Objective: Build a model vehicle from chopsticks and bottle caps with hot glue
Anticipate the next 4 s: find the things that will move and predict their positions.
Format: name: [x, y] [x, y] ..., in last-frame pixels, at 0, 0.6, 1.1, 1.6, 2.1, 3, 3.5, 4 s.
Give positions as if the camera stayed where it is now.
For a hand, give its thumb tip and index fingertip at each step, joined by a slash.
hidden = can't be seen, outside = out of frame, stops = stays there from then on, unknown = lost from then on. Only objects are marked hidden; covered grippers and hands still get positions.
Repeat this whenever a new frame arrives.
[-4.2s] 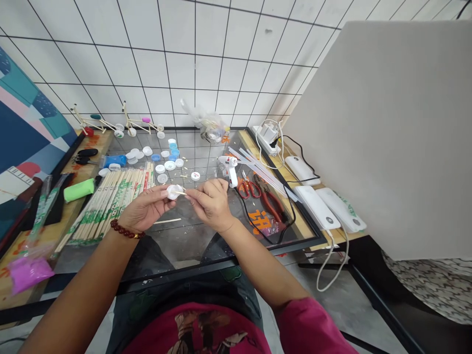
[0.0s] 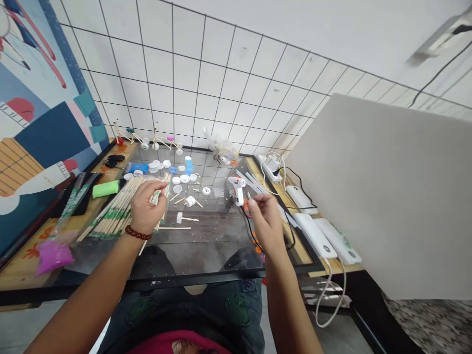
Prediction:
left hand: [165, 197]/[169, 189] [186, 212]/[193, 206] [182, 225]/[183, 208] [185, 216]/[183, 203] [198, 204]/[189, 190] [199, 206]/[198, 195] [196, 200]/[190, 197] [195, 204]/[188, 195]
right hand: [248, 203]/[251, 198] [234, 196]/[246, 188] [200, 224]/[198, 216] [203, 217]/[202, 216] [213, 207]/[210, 205] [205, 209]/[207, 213] [209, 205]/[209, 202] [210, 207]/[209, 204]

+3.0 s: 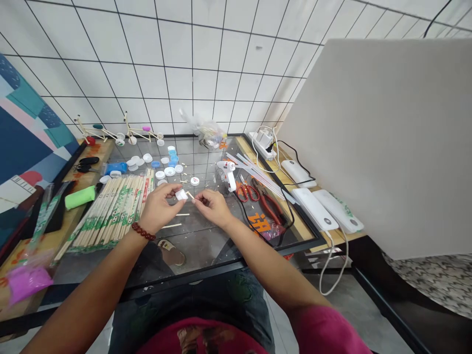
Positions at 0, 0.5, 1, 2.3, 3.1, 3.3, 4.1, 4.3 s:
short chopstick piece: [163, 197] [163, 197] [163, 197] [163, 197] [156, 192] [163, 193] [196, 201] [199, 200]
left hand: [184, 200]/[183, 188] [182, 193]/[177, 191] [181, 197]/[173, 189] [155, 194]/[158, 193] [151, 186]/[154, 189] [157, 190]/[157, 197] [167, 193]/[177, 188] [167, 194]/[181, 189]
right hand: [193, 201]/[196, 205] [198, 196]/[197, 193] [200, 198]/[198, 195] [201, 199]/[198, 198] [200, 200]/[197, 201] [196, 204]/[193, 201] [202, 203]/[199, 204] [205, 203]/[202, 204]

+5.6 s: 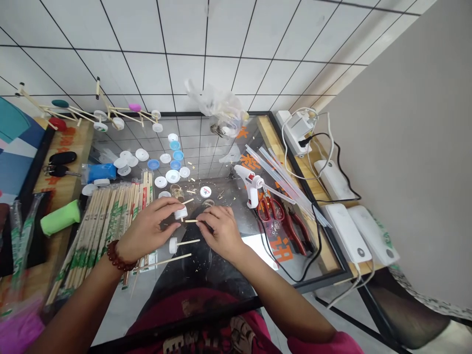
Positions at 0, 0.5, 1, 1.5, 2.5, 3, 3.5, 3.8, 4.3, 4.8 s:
white bottle-cap wheel with longer stick axle: [173, 245] [173, 245] [173, 245] [173, 245] [177, 251] [180, 254] [180, 254] [174, 252] [172, 245] [175, 253]
short chopstick piece: [192, 221] [189, 221] [192, 218] [201, 219] stops
left hand: [178, 218]/[185, 209] [176, 218]/[184, 209] [173, 217]/[181, 207] [154, 237]/[157, 225] [176, 257]/[177, 243] [177, 259]/[179, 245] [177, 258]/[180, 245] [170, 255]/[174, 244] [168, 248]/[175, 237] [174, 253]/[178, 242]
right hand: [199, 221]/[196, 221] [198, 221]/[194, 221] [200, 219]/[197, 219] [209, 221]/[206, 218] [191, 246]/[189, 248] [193, 246]/[190, 252] [194, 246]/[191, 252] [193, 247]/[188, 237] [212, 231]/[201, 230] [197, 244]/[193, 239]

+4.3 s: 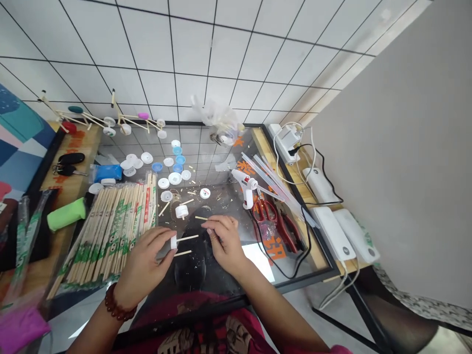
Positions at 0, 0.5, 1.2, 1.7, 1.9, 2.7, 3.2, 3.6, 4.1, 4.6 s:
white bottle-cap wheel with longer stick axle: [174, 241] [178, 247] [181, 248] [175, 248] stops
white bottle-cap wheel with red markings: [205, 193] [205, 193] [205, 193] [205, 193] [205, 193] [205, 193] [204, 190] [204, 225] [171, 212] [162, 221]
left hand: [170, 245]/[177, 234] [177, 248]/[180, 237] [179, 251]/[182, 241] [179, 249]/[181, 232] [181, 250]/[183, 231] [161, 224]/[166, 218] [186, 215]/[188, 210] [202, 221]/[202, 219] [167, 213]/[172, 208] [170, 231]/[163, 212]
right hand: [212, 229]/[202, 227] [197, 241]/[194, 236] [194, 242]/[191, 242] [199, 236]/[196, 235] [206, 231]/[202, 231] [220, 222]/[215, 221] [197, 195]/[198, 189] [198, 235]/[201, 222] [241, 223]/[239, 226] [208, 233]/[204, 232]

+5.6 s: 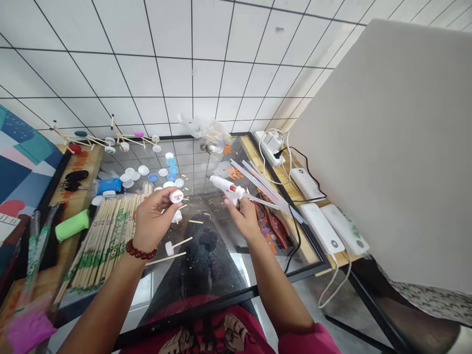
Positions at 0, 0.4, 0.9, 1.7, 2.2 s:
white hot glue gun: [229, 188] [209, 211] [209, 211] [212, 217] [208, 214]
left hand: [184, 203]/[178, 189] [178, 203]/[176, 194] [180, 208]/[179, 198] [166, 198]/[173, 196] [170, 201]/[177, 201]
right hand: [226, 200]/[223, 195] [211, 223]/[206, 214] [212, 222]/[207, 214] [211, 229]/[207, 219] [209, 227]/[205, 216]

